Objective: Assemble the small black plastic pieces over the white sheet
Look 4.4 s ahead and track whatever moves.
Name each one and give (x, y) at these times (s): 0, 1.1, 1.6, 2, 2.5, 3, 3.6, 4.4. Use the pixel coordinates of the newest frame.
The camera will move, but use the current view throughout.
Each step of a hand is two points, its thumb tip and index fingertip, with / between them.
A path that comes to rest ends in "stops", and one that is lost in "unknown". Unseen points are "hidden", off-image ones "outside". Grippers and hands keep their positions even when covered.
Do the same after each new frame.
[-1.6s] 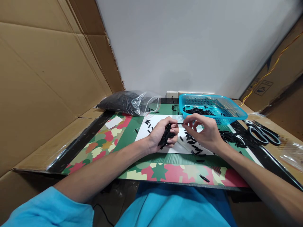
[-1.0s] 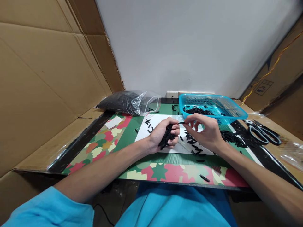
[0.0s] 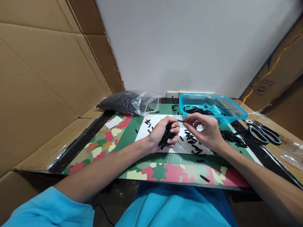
left hand: (178, 120)/(171, 128) (180, 128)/(175, 135) (181, 122)/(174, 130) (181, 121)/(173, 129) stops
right hand: (185, 123)/(184, 123) (177, 138)/(172, 140) (185, 123)/(184, 125) stops

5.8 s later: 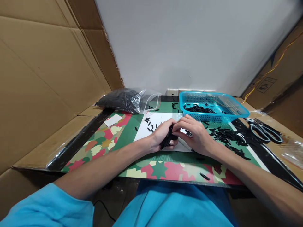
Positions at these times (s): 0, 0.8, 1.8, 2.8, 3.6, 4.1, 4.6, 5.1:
left hand: (179, 125)/(173, 132) (180, 120)/(173, 127) (180, 117)/(172, 127) (180, 118)/(172, 127) (183, 118)/(174, 127) (184, 121)/(175, 128) (183, 121)/(174, 129) (181, 119)/(174, 126)
right hand: (176, 131)/(174, 134) (187, 120)/(185, 123) (187, 122)/(184, 122) (186, 122)/(184, 123) (181, 125)/(183, 130) (181, 127)/(183, 133) (184, 125)/(186, 133) (182, 130)/(185, 132)

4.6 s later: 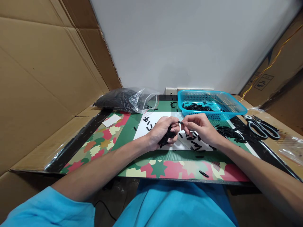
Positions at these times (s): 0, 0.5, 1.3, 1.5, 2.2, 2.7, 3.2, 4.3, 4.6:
right hand: (182, 123)/(185, 132) (181, 129)/(184, 131) (185, 124)/(182, 125) (185, 122)/(183, 123) (181, 124)/(182, 125) (184, 123)/(182, 126) (182, 124)/(182, 125) (183, 124)/(181, 125) (184, 122)/(184, 125)

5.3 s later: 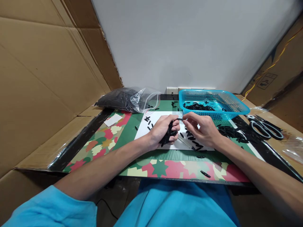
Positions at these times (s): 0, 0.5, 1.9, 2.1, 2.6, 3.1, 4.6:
right hand: (184, 122)/(183, 123) (185, 122)/(184, 124) (203, 104)/(204, 108) (193, 112)/(192, 113) (181, 129)/(174, 129) (186, 120)/(184, 121) (187, 121)/(186, 122)

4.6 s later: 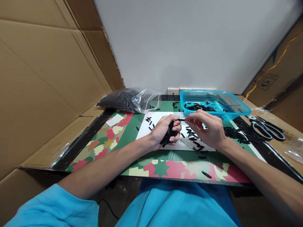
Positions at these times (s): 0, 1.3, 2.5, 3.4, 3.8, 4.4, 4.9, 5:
right hand: (189, 121)/(187, 123) (199, 107)/(197, 102) (185, 119)/(186, 123) (186, 120)/(183, 119) (187, 120)/(184, 120) stops

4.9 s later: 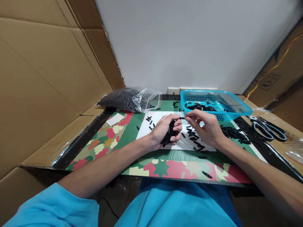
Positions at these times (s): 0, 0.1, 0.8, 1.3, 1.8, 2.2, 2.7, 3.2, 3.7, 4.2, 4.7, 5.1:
small black plastic piece: hidden hidden hidden hidden hidden hidden (179, 122) (180, 118) stops
right hand: (187, 119)/(186, 122) (187, 118)/(186, 121) (187, 121)/(185, 124) (194, 108)/(197, 113) (181, 131)/(176, 129) (178, 129)/(176, 131) (185, 122)/(181, 126) (184, 118)/(186, 121) (184, 118)/(185, 119) (184, 119)/(184, 119) (187, 117)/(185, 118) (188, 118)/(187, 119)

